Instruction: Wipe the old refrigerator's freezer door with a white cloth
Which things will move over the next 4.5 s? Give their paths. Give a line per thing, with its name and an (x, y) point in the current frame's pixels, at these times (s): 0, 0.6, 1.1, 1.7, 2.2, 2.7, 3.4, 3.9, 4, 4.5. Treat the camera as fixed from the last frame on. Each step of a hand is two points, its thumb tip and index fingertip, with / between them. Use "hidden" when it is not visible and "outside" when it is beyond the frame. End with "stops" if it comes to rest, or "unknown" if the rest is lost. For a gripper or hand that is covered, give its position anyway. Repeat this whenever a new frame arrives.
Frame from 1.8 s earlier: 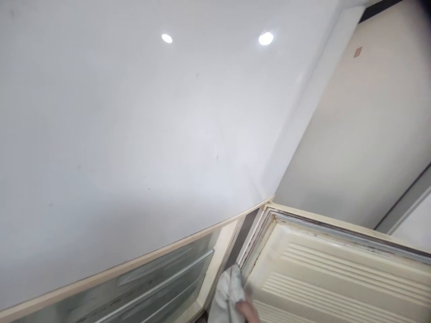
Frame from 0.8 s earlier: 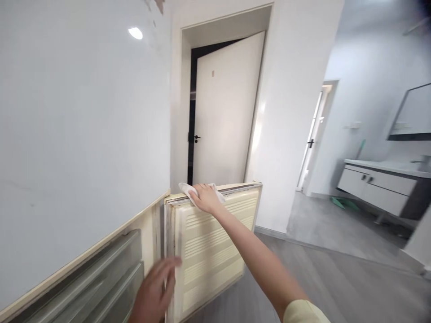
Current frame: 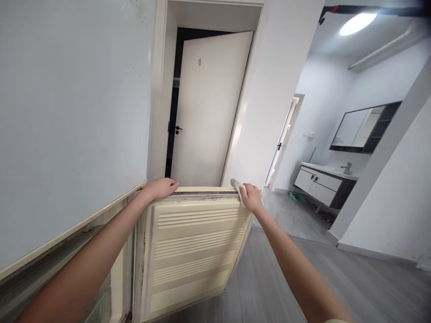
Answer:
white cloth: (240, 191) (249, 186) (198, 196) (192, 205) (256, 201) (178, 208) (167, 267) (168, 225) (170, 217) (237, 207)
cream ribbed freezer door: (193, 251) (193, 247) (199, 246) (206, 244) (205, 245) (207, 244) (204, 239) (199, 239) (198, 240) (200, 244)
right hand: (242, 187)/(241, 186) (252, 186)/(251, 184) (188, 206)/(189, 191) (184, 216)/(181, 206) (258, 205)/(256, 199) (164, 220)/(160, 208) (165, 282)/(144, 276) (155, 242)/(151, 227) (157, 233)/(154, 217) (228, 213)/(238, 202)

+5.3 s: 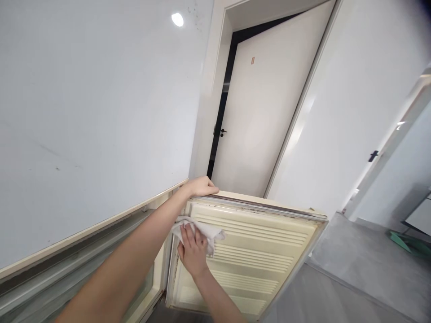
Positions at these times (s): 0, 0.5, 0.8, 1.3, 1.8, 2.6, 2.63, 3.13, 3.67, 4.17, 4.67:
white cloth: (197, 233) (237, 253) (284, 257) (192, 245) (240, 247) (189, 239) (186, 242) (250, 247) (238, 248) (214, 266) (259, 255)
cream ribbed freezer door: (239, 257) (242, 258) (238, 255) (236, 254) (236, 255) (235, 253) (236, 253) (237, 251) (234, 243) (234, 242) (231, 240)
left hand: (216, 191)/(206, 190) (212, 189)/(216, 191) (205, 189)/(219, 171) (207, 191)/(220, 188) (206, 192)/(218, 190) (205, 191)/(208, 191) (206, 191)/(208, 192) (207, 191)/(207, 192) (207, 190)/(208, 192) (205, 190)/(215, 184) (206, 190)/(215, 190)
right hand: (184, 242)/(182, 226) (222, 258)/(226, 244) (269, 255)/(291, 254) (183, 256)/(181, 240) (229, 253)/(233, 239) (178, 249)/(178, 233) (173, 250)/(172, 234) (239, 252)/(252, 241) (228, 251)/(242, 248) (202, 274)/(204, 263) (248, 260)/(252, 255)

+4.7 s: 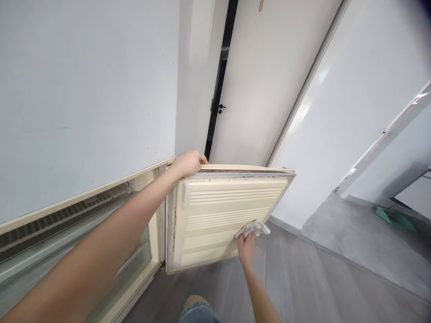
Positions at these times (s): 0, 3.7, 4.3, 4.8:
white cloth: (253, 230) (295, 226) (199, 190) hidden
cream ribbed freezer door: (223, 218) (233, 221) (232, 223) (233, 216)
right hand: (241, 234)/(246, 230) (290, 226)/(295, 222) (186, 208)/(179, 198) unknown

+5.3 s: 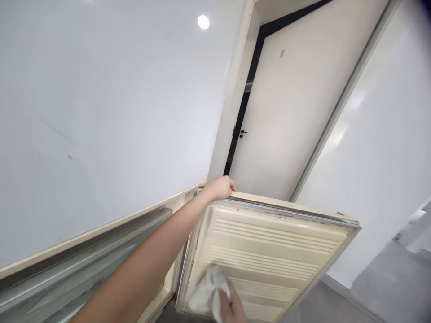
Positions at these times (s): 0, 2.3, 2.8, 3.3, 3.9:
white cloth: hidden hidden hidden (402, 295) (240, 198)
cream ribbed freezer door: (259, 263) (247, 247) (254, 256) (256, 266) (264, 284)
left hand: (228, 193)/(236, 194) (217, 184)/(225, 188) (222, 188)/(231, 192) (226, 190)/(237, 191) (228, 161)/(224, 155)

